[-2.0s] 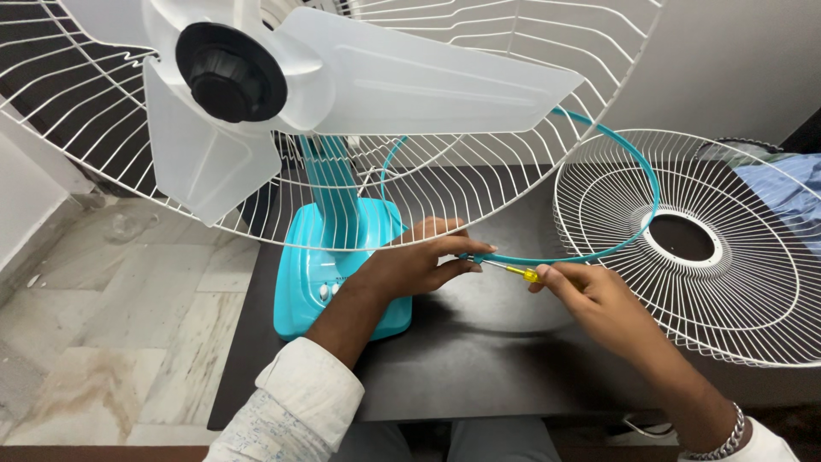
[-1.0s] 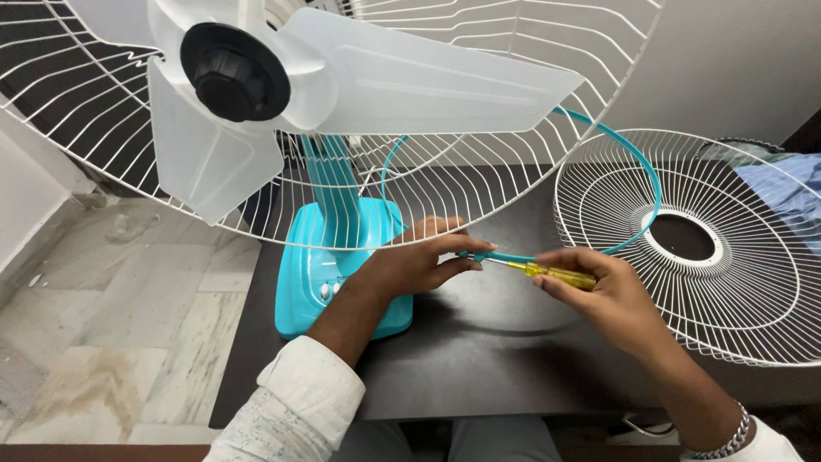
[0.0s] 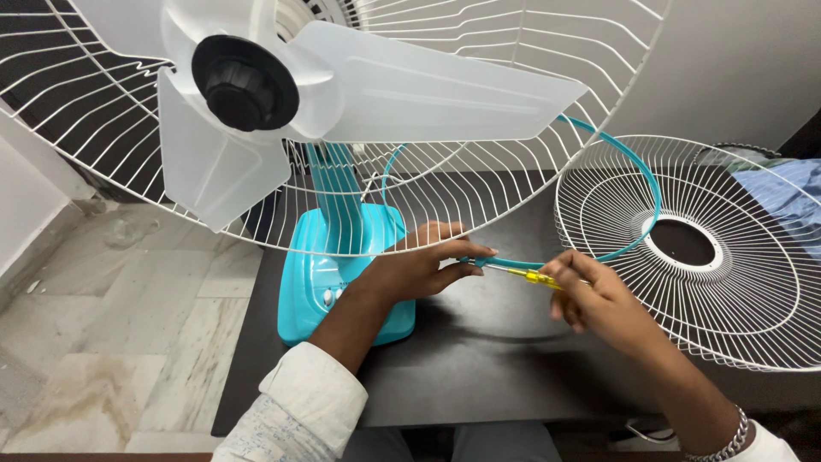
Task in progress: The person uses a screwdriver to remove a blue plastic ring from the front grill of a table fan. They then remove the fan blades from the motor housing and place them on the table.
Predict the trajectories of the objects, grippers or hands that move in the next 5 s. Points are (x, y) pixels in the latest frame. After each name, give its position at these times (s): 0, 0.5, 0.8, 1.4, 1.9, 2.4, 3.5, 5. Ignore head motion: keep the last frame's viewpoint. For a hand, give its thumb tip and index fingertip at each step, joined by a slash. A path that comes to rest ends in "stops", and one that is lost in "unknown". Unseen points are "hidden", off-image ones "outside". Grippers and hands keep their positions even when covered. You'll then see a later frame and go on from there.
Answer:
blue plastic ring: (521, 189) (522, 191) (524, 188) (526, 194) (527, 192) (540, 203) stops
yellow-handled screwdriver: (535, 277) (534, 277) (534, 279) (535, 284) (535, 286) (539, 296) (552, 290) (544, 290)
left hand: (480, 276)/(496, 252) (479, 278)/(496, 255) (479, 278)/(493, 253) (482, 282)/(496, 259) (484, 287)/(496, 262) (487, 286)/(502, 263) stops
right hand: (554, 270)/(543, 278) (550, 285)/(544, 279) (553, 281)/(537, 281) (554, 285)/(536, 277) (558, 276)/(538, 294) (554, 298)/(543, 305) (560, 305)/(549, 289) (547, 310)/(538, 279)

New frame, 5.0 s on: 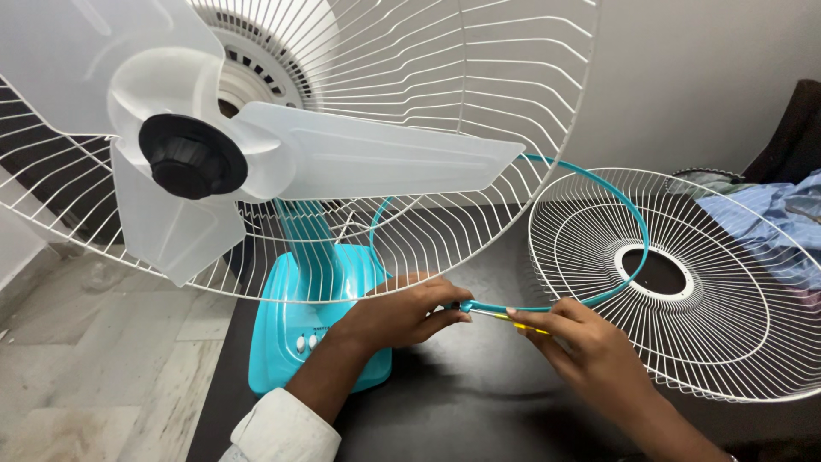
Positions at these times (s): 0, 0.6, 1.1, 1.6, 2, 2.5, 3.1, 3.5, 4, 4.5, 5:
blue plastic ring: (508, 232) (510, 231) (503, 232) (512, 235) (512, 237) (505, 234) (532, 241) (570, 240) (576, 232) (575, 242) (541, 241)
right hand: (525, 344)/(515, 311) (529, 323)/(511, 334) (523, 332)/(509, 334) (521, 343)/(510, 318) (530, 339)/(519, 356) (522, 341)/(520, 341) (539, 346)/(530, 339) (535, 352)/(519, 338) (532, 346)/(517, 336) (538, 330)/(534, 358) (539, 331)/(523, 345)

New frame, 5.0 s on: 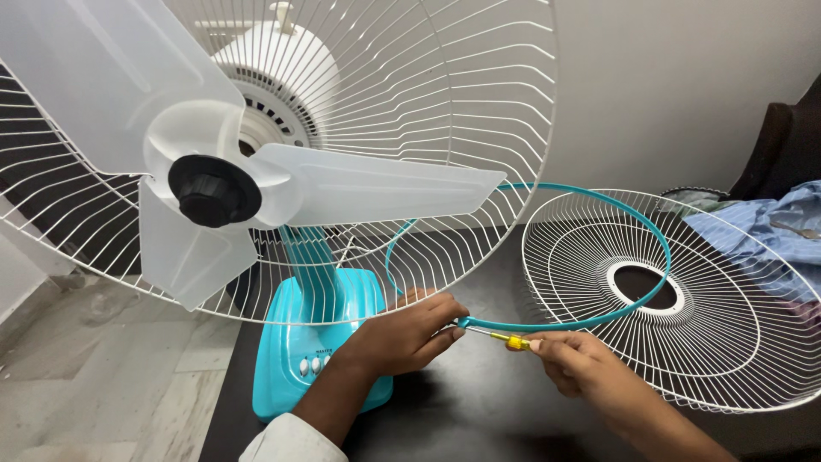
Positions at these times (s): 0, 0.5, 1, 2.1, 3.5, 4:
blue plastic ring: (529, 255) (519, 254) (513, 254) (505, 250) (501, 249) (497, 242)
left hand: (461, 334)/(462, 321) (462, 332)/(464, 319) (462, 337)/(463, 321) (461, 331)/(460, 316) (462, 331)/(463, 316) (457, 318)/(457, 302)
right hand: (533, 343)/(518, 358) (535, 339)/(514, 354) (530, 340)/(519, 357) (519, 355)/(522, 351) (523, 352)/(517, 328) (523, 334)/(513, 331)

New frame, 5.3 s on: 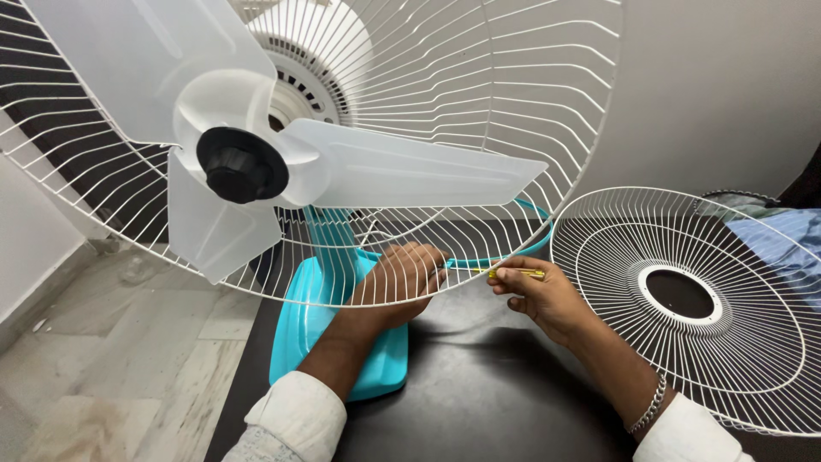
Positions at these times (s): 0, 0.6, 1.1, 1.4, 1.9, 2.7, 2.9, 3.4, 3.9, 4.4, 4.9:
blue plastic ring: (457, 228) (489, 185) (503, 240) (527, 251) (531, 255) (526, 249) (526, 248) (522, 243) (525, 245) (551, 248) (542, 253)
yellow-handled screwdriver: (495, 272) (502, 271) (522, 302) (534, 332) (530, 345) (529, 340) (527, 339) (529, 335) (531, 339) (565, 323) (534, 345)
left hand: (445, 277)/(446, 257) (445, 273)/(444, 256) (466, 306)/(458, 296) (477, 338)/(471, 324) (475, 342)/(467, 332) (473, 337)/(466, 325) (472, 336)/(465, 326) (476, 330)/(472, 315) (477, 325)/(476, 308) (476, 325)/(477, 306) (481, 334)/(477, 313)
right hand: (503, 271)/(495, 272) (512, 269)/(498, 270) (535, 288)/(524, 314) (548, 325)/(536, 345) (540, 350)/(530, 352) (545, 336)/(526, 341) (541, 344)/(526, 336) (539, 350)/(536, 333) (538, 350)/(532, 343) (580, 321)/(568, 357) (526, 360)/(521, 349)

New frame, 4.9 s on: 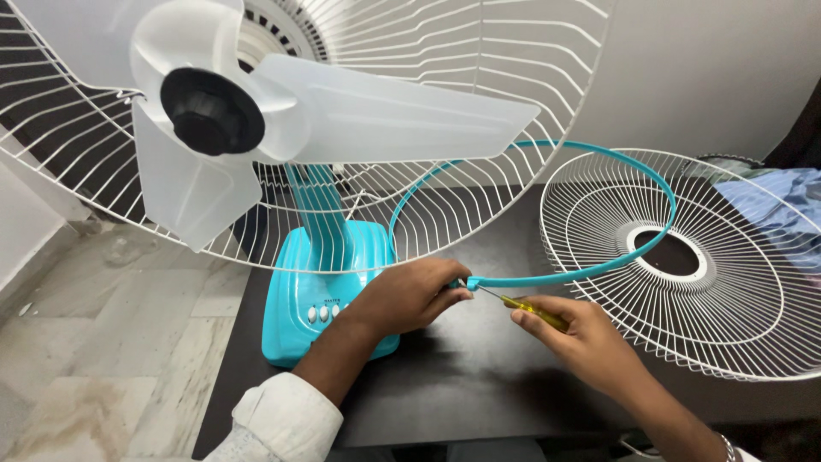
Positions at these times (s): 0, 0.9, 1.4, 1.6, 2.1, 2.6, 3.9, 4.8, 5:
blue plastic ring: (532, 213) (522, 213) (518, 213) (511, 212) (514, 214) (511, 212) (506, 208) (508, 208) (501, 209)
right hand: (516, 320)/(511, 312) (537, 314)/(515, 306) (535, 306)/(519, 309) (538, 298)/(526, 310) (537, 297)/(530, 314) (534, 308)/(521, 310) (534, 300)/(521, 319) (532, 304)/(525, 311) (533, 301)/(525, 296)

